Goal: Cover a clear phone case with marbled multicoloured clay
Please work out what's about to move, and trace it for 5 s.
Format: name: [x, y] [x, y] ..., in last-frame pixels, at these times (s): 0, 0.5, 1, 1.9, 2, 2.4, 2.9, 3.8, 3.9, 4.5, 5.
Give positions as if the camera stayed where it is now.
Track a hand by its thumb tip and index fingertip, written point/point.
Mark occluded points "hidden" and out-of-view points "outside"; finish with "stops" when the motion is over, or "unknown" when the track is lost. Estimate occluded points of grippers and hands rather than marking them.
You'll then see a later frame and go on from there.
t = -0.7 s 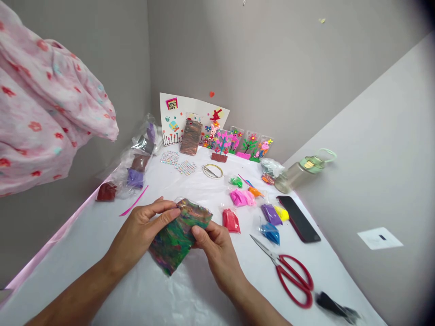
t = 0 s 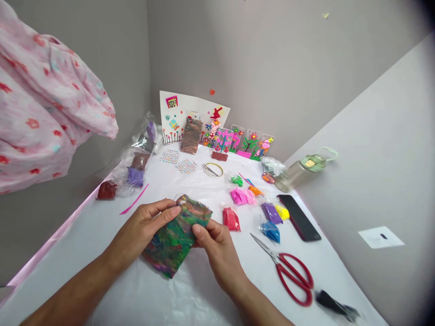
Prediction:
phone case covered in marbled clay: [177, 235] [179, 234] [181, 232] [188, 226] stops
left hand: [181, 208]/[186, 211] [163, 192]/[182, 202] [180, 203]/[176, 214] [183, 209]/[178, 221] [181, 206]/[181, 217] [181, 209]/[182, 216] [184, 212]/[177, 219] [181, 207]/[181, 218] [182, 209]/[179, 218] [183, 215]/[180, 221] [187, 225]/[185, 215]
right hand: [193, 224]/[181, 221] [197, 220]/[185, 223] [204, 213]/[192, 218] [208, 211]/[197, 216] [210, 210]/[198, 216] [211, 210]/[199, 216] [209, 210]/[197, 214] [210, 210]/[198, 216] [209, 210]/[197, 215] [206, 213]/[194, 216] [207, 213]/[195, 216]

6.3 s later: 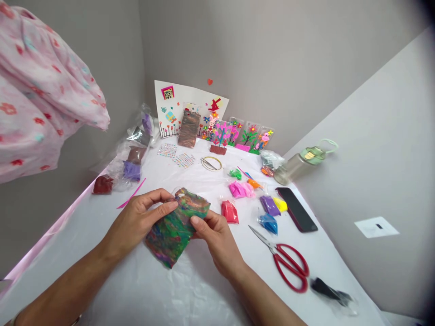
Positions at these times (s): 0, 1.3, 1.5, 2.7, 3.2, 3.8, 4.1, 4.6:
phone case covered in marbled clay: [177, 227] [175, 231] [174, 231] [175, 258] [175, 256] [175, 259] [178, 264] [181, 264]
left hand: [178, 202]/[175, 211] [183, 204]/[185, 208] [181, 201]/[179, 204] [185, 211]/[190, 211] [185, 207]/[189, 208] [187, 213]/[193, 214] [188, 215]/[193, 217] [192, 217]/[193, 218]
right hand: [191, 216]/[180, 211] [190, 218]/[181, 209] [191, 217]/[182, 210] [189, 221]/[184, 218] [190, 220]/[186, 217] [192, 217]/[185, 219] [191, 219]/[185, 224] [191, 218]/[186, 224]

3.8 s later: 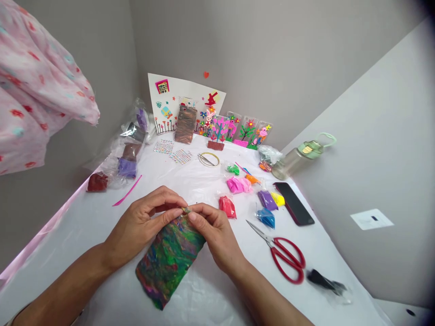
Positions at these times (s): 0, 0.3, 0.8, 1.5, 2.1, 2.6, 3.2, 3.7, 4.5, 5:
phone case covered in marbled clay: [171, 255] [174, 259] [177, 260] [175, 259] [176, 245] [172, 245] [173, 247] [174, 253] [175, 253] [173, 250]
left hand: [183, 209]/[189, 210] [184, 211]/[189, 213] [188, 213]/[190, 214] [182, 204]/[186, 211] [190, 215]/[190, 208] [180, 199]/[186, 200] [187, 210]/[191, 205] [190, 214]/[192, 212] [189, 211]/[191, 211] [189, 212]/[191, 207]
right hand: [188, 213]/[181, 216] [187, 214]/[181, 220] [187, 214]/[182, 220] [187, 215]/[182, 221] [193, 208]/[191, 217] [192, 208]/[190, 215] [193, 208]/[192, 212] [193, 209]/[191, 208] [198, 206]/[196, 208] [195, 207]/[192, 209]

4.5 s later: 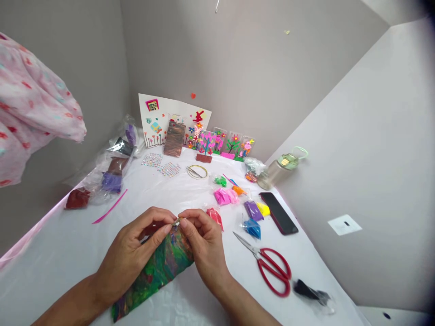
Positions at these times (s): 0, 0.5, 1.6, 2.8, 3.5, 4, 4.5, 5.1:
phone case covered in marbled clay: [155, 270] [153, 267] [152, 271] [151, 272] [153, 267] [154, 267] [157, 259] [154, 256]
left hand: [172, 225]/[174, 225] [171, 226]/[174, 221] [173, 229]/[171, 234] [174, 228]/[173, 235] [173, 222]/[173, 232] [170, 220]/[170, 235] [174, 226]/[174, 219] [174, 226]/[173, 226]
right hand: [181, 218]/[179, 221] [177, 220]/[175, 222] [178, 217]/[179, 225] [175, 222]/[177, 231] [176, 222]/[173, 227] [177, 221]/[176, 225] [181, 218]/[178, 218] [179, 217]/[178, 219]

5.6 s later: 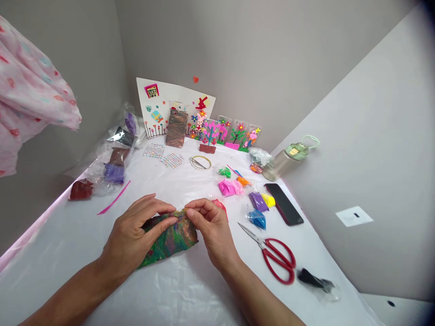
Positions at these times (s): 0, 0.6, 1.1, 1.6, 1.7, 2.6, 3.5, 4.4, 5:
phone case covered in marbled clay: [162, 240] [163, 239] [160, 245] [162, 242] [161, 244] [152, 257] [154, 263] [152, 267] [154, 264]
left hand: [176, 217]/[174, 213] [174, 217]/[175, 211] [172, 217]/[179, 213] [172, 216]/[177, 215] [172, 216]/[178, 215] [174, 217]/[167, 227] [177, 227]/[173, 233] [180, 231]/[174, 237] [180, 227]/[175, 232]
right hand: [186, 209]/[186, 209] [188, 207]/[188, 208] [184, 211]/[184, 210] [185, 210]/[185, 209] [184, 211]/[184, 211] [177, 218]/[177, 218] [183, 210]/[180, 221] [179, 222]/[180, 225] [181, 217]/[180, 219]

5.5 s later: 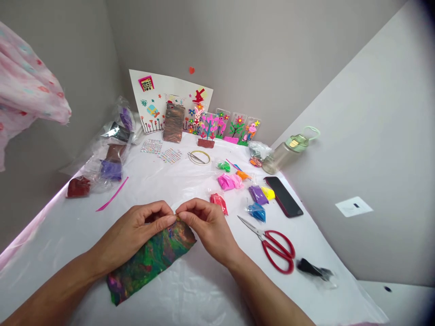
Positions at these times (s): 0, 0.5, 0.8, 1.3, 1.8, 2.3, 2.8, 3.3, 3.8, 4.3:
phone case covered in marbled clay: [152, 259] [155, 246] [153, 248] [159, 255] [159, 255] [161, 264] [172, 266] [171, 268] [169, 265] [168, 261]
left hand: [177, 216]/[172, 230] [173, 210]/[173, 205] [170, 212]/[177, 204] [178, 211]/[177, 209] [174, 205]/[177, 201] [177, 211]/[175, 213] [175, 211]/[179, 210] [178, 216]/[178, 217] [176, 213]/[175, 214] [176, 215]/[179, 211]

